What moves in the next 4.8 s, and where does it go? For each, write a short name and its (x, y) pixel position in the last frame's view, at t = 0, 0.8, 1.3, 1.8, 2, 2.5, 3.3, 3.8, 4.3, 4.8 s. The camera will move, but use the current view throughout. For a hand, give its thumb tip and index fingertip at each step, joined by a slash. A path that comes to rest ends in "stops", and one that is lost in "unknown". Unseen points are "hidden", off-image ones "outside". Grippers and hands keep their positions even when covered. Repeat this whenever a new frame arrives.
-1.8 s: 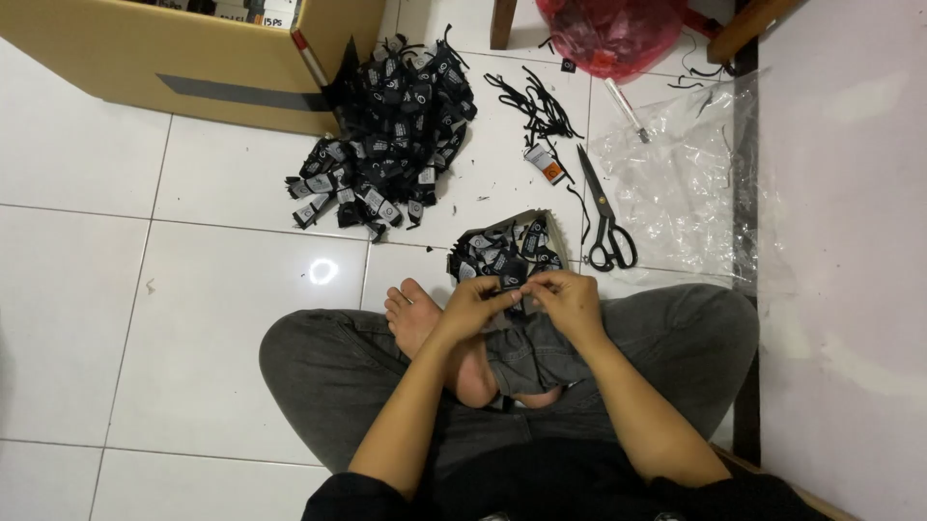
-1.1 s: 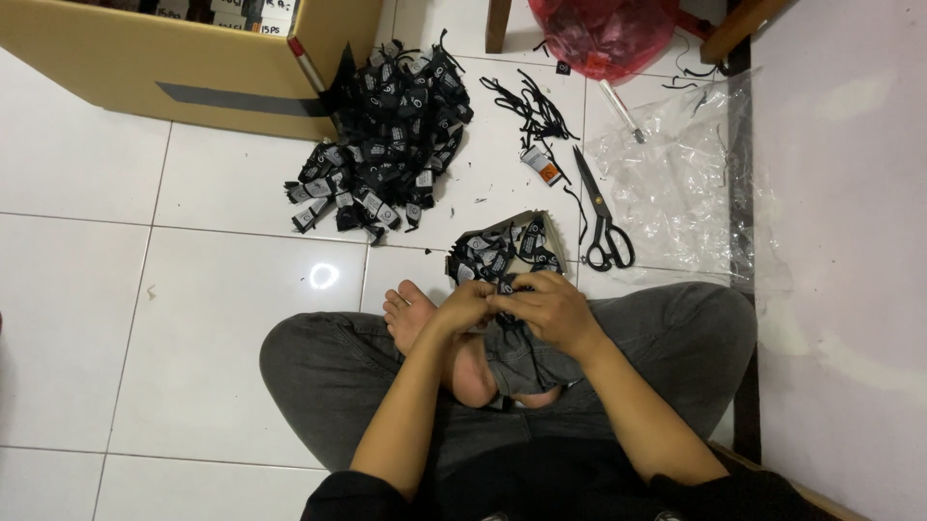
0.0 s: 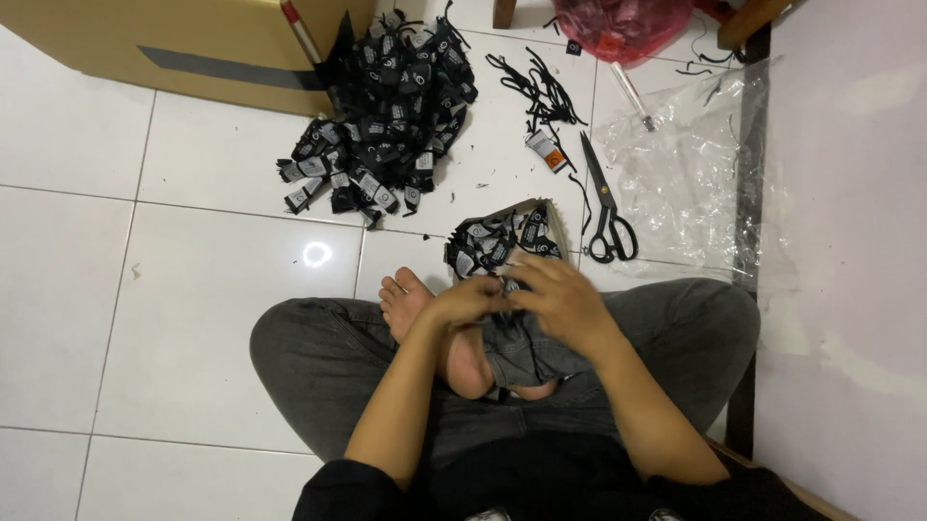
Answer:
left hand: (518, 306)/(501, 309) (487, 298)/(494, 297) (501, 283)/(506, 286) (511, 287)/(510, 283) (506, 286)/(507, 285) (502, 287)/(499, 289) (505, 284)/(505, 282) (501, 274)/(503, 275) (505, 281)/(507, 279) (503, 283)/(505, 283)
right hand: (513, 300)/(512, 300) (507, 297)/(510, 299) (513, 283)/(512, 280) (509, 279)/(506, 274) (509, 277)/(503, 265) (506, 284)/(502, 273) (512, 277)/(509, 280) (507, 278)/(506, 273) (523, 263)/(520, 261) (523, 265)/(525, 269)

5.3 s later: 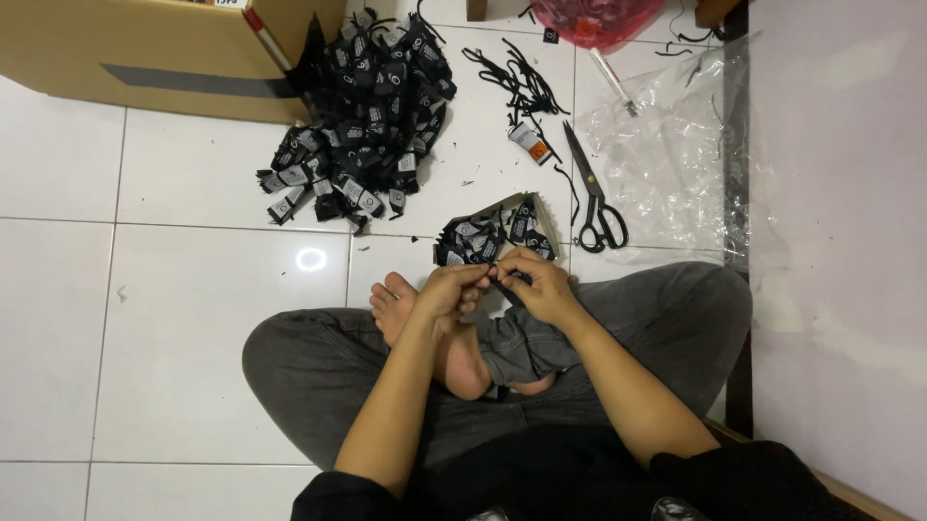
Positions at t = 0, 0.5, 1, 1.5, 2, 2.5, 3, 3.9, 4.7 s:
bundle of black fabric labels: (498, 281) (500, 283) (501, 278) (503, 279) (502, 280) (505, 278) (506, 282) (510, 266) (495, 260)
left hand: (488, 268)/(495, 272) (497, 278)/(500, 273) (493, 272)/(499, 277) (491, 272)/(494, 278) (496, 277)/(497, 280) (492, 270)/(499, 270) (503, 265)/(504, 261) (490, 256)/(498, 265) (507, 270)/(495, 261)
right hand: (498, 279)/(498, 279) (493, 277)/(492, 274) (498, 275)/(497, 254) (499, 270)/(493, 267) (505, 271)/(505, 274) (498, 270)/(502, 269) (506, 268)/(507, 263) (523, 251)/(524, 252) (508, 255)/(502, 249)

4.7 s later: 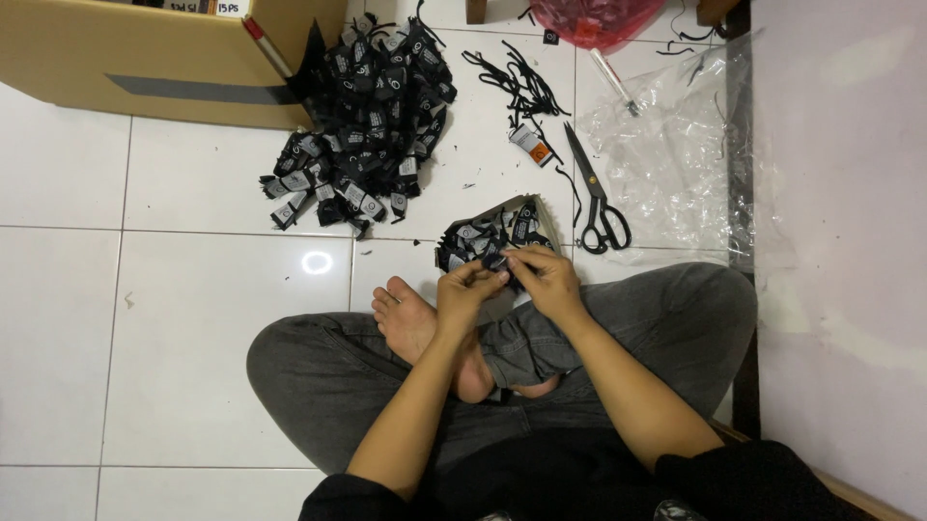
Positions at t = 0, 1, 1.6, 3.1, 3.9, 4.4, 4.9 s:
bundle of black fabric labels: (497, 263) (484, 262) (395, 204) (441, 138) stops
stack of black fabric labels: hidden hidden hidden hidden (488, 261) (443, 238) (438, 237)
left hand: (508, 274)/(496, 264) (482, 255)/(473, 259) (376, 176)/(365, 177) (473, 279)/(470, 250) (488, 247)/(487, 251) (443, 234)/(440, 227) (437, 229)/(433, 228)
right hand: (509, 259)/(502, 253) (509, 270)/(516, 238) (496, 278)/(491, 261) (515, 247)/(526, 221) (497, 254)/(495, 253) (491, 241)/(492, 243) (486, 239)/(492, 235)

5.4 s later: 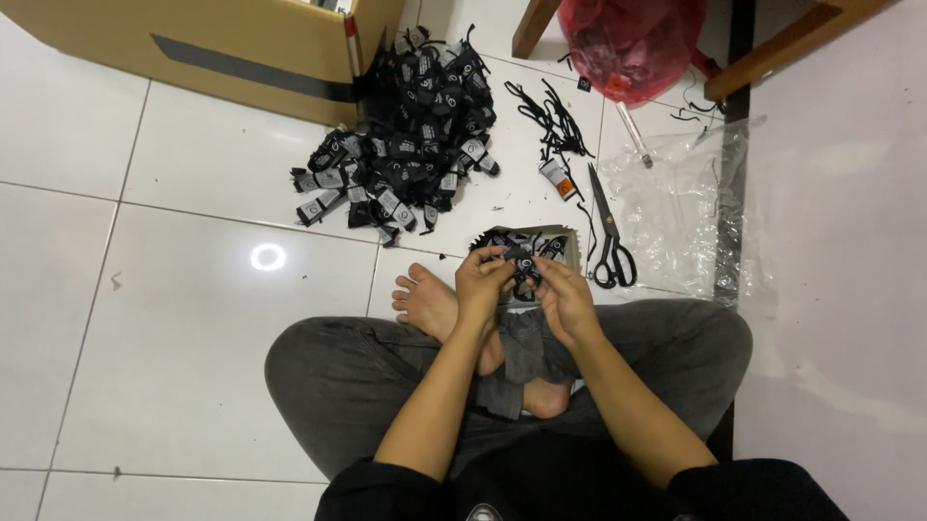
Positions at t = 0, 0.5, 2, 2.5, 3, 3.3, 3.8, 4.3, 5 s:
stack of black fabric labels: (521, 265) (525, 268) (486, 254) (485, 252) (496, 258) (501, 268) (523, 277) (518, 275) (492, 258)
left hand: (517, 263)/(503, 250) (522, 265)/(516, 249) (486, 252)/(479, 247) (485, 251)/(479, 246) (499, 259)/(492, 252) (507, 265)/(499, 259) (515, 268)/(508, 262) (517, 267)/(511, 263) (494, 253)/(486, 249)
right hand: (540, 267)/(533, 259) (525, 271)/(535, 267) (541, 271)/(537, 259) (535, 282)/(534, 275) (546, 278)/(552, 265) (556, 272)/(568, 269) (530, 265)/(532, 271) (520, 266)/(529, 268) (522, 253)/(532, 250)

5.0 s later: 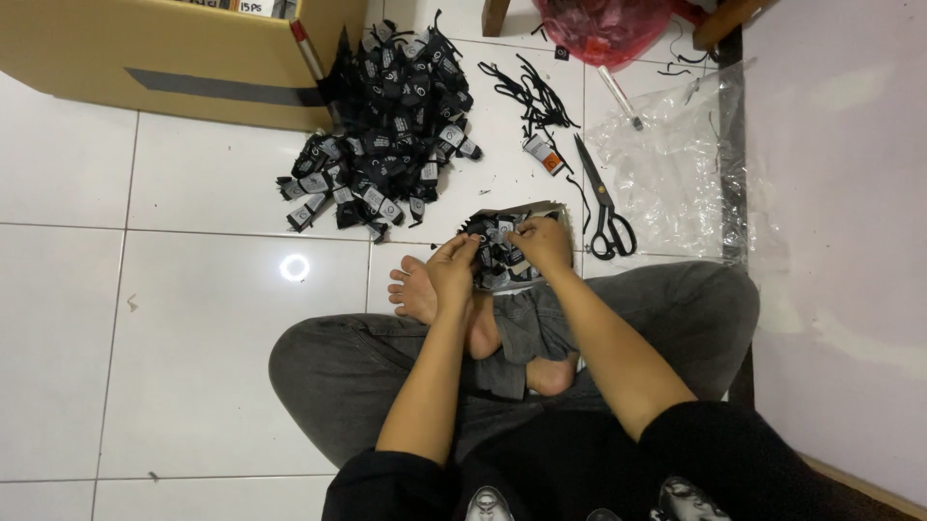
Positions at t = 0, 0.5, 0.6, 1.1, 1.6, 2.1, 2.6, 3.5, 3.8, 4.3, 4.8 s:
stack of black fabric labels: (477, 242) (498, 253) (495, 253) (503, 254) (511, 253) (479, 240) (482, 242) (505, 243) (476, 241) (475, 238) (484, 237)
left hand: (477, 237)/(470, 234) (496, 244)/(491, 239) (495, 243)/(490, 240) (500, 242)/(496, 241) (511, 246)/(501, 244) (480, 236)/(471, 235) (487, 239)/(478, 236) (507, 250)/(500, 248) (476, 234)/(469, 234) (473, 236)/(466, 235) (482, 240)/(477, 238)
right hand: (508, 234)/(519, 230) (504, 246)/(505, 245) (501, 246)/(503, 245) (514, 241)/(509, 238) (512, 242)/(516, 236) (506, 261)/(503, 247) (516, 249)/(521, 246) (507, 253)/(509, 227) (524, 237)/(519, 228) (512, 241)/(513, 235) (519, 245)/(516, 214)

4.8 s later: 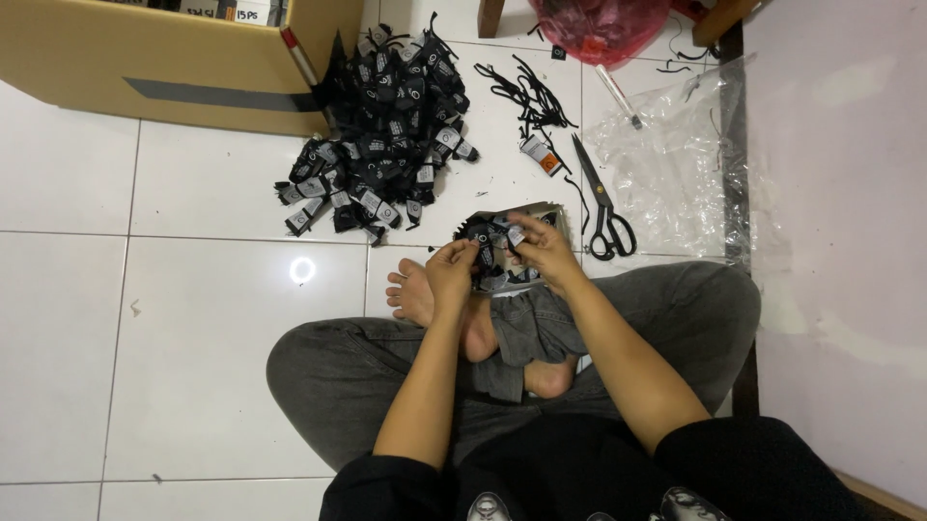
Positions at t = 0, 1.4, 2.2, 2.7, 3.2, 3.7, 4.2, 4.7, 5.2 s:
stack of black fabric labels: (479, 240) (496, 251) (450, 229) (460, 230) (493, 247) (494, 251) (497, 251) stops
left hand: (478, 243)/(472, 241) (497, 251)/(492, 246) (452, 235)/(446, 235) (462, 237)/(456, 236) (489, 250)/(482, 246) (488, 252)/(482, 249) (491, 252)/(485, 248) (502, 259)/(497, 252) (505, 259)/(503, 253)
right hand: (514, 248)/(511, 216) (506, 240)/(509, 245) (508, 250)/(501, 240) (505, 251)/(504, 246) (505, 245)/(516, 243) (492, 266)/(505, 257) (505, 250)/(512, 228) stops

